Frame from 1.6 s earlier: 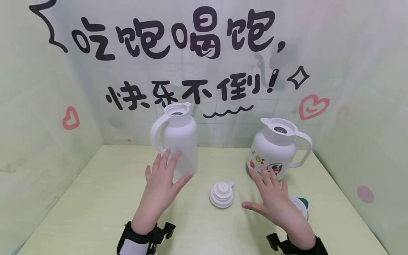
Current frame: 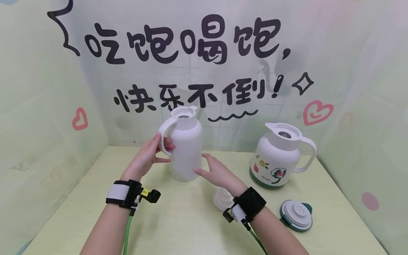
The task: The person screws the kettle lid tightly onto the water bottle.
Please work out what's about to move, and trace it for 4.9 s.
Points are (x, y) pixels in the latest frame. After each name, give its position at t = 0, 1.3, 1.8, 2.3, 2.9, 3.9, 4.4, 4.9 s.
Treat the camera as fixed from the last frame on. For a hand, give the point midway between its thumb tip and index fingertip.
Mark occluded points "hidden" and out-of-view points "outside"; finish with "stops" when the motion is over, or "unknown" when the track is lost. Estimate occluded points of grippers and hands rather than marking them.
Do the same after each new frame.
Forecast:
plain white thermos jug: (186, 147) (188, 148) (190, 150) (191, 150) (199, 150) (212, 177) (217, 195) (224, 208)
left hand: (161, 138) (167, 144) (176, 148) (180, 150) (193, 156) (214, 201) (221, 229) (230, 245)
right hand: (193, 161) (194, 153) (197, 153) (199, 152) (207, 155) (222, 182) (228, 200) (234, 214)

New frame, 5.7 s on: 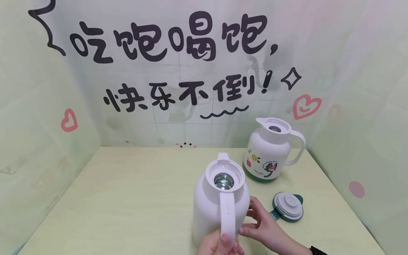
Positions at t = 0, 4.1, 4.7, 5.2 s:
white round lid with tab: hidden hidden (228, 148) (230, 134)
right hand: (232, 210) (212, 165) (220, 147) (226, 132)

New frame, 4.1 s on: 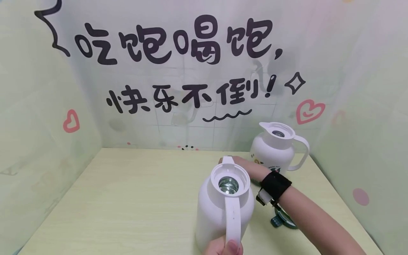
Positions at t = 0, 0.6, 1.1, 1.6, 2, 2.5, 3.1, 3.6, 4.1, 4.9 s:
white round lid with tab: hidden (232, 152) (234, 139) (236, 132) (236, 134) (237, 144) (235, 159) (233, 169) (233, 170) (231, 172)
right hand: (215, 169) (224, 150) (230, 135) (235, 129) (237, 132) (239, 146) (231, 163) (230, 173) (230, 177) (229, 183)

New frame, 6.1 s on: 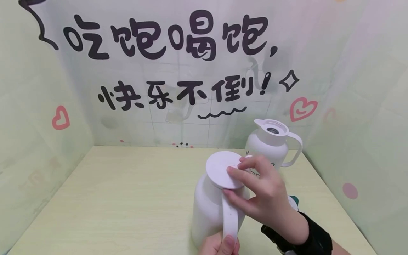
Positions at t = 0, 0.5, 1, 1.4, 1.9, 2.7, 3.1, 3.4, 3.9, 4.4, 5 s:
right hand: (222, 180) (224, 173) (223, 171) (221, 172) (219, 171) (219, 171) (217, 171) (222, 171) (221, 172) (220, 174) (218, 171)

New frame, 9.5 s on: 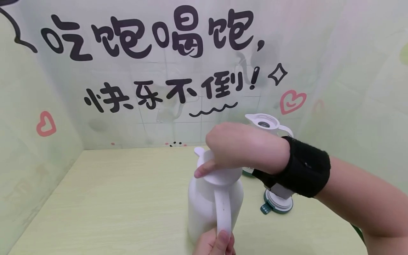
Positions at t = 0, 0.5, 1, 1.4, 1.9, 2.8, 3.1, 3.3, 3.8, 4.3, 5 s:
right hand: (205, 170) (203, 161) (211, 173) (212, 173) (208, 171) (206, 168) (206, 168) (207, 169) (206, 169) (213, 177) (208, 173)

